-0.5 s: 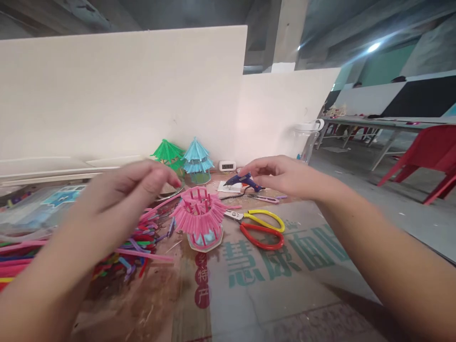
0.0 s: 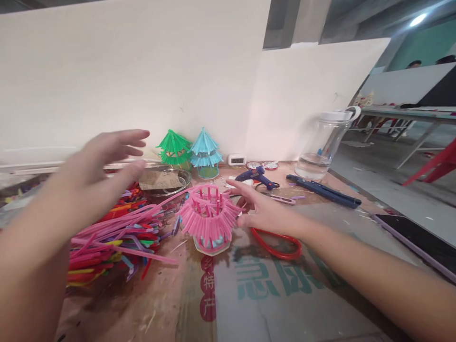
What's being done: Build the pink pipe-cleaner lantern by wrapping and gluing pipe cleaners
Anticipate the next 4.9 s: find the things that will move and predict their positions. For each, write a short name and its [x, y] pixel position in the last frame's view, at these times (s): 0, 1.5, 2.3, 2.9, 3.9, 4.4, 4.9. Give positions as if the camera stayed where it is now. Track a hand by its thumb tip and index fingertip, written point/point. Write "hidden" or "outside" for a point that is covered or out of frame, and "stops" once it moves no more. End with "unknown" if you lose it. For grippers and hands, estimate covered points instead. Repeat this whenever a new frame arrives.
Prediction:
left hand: [148, 158]/[141, 136] [195, 191]/[197, 199] [199, 203]/[201, 208] [194, 200]/[193, 181] [200, 192]/[203, 197] [244, 231]/[236, 212] [188, 182]/[188, 193]
right hand: [230, 222]/[224, 180] [221, 235]/[219, 221] [221, 236]/[225, 227] [233, 219]/[229, 206] [231, 172]/[219, 174] unknown

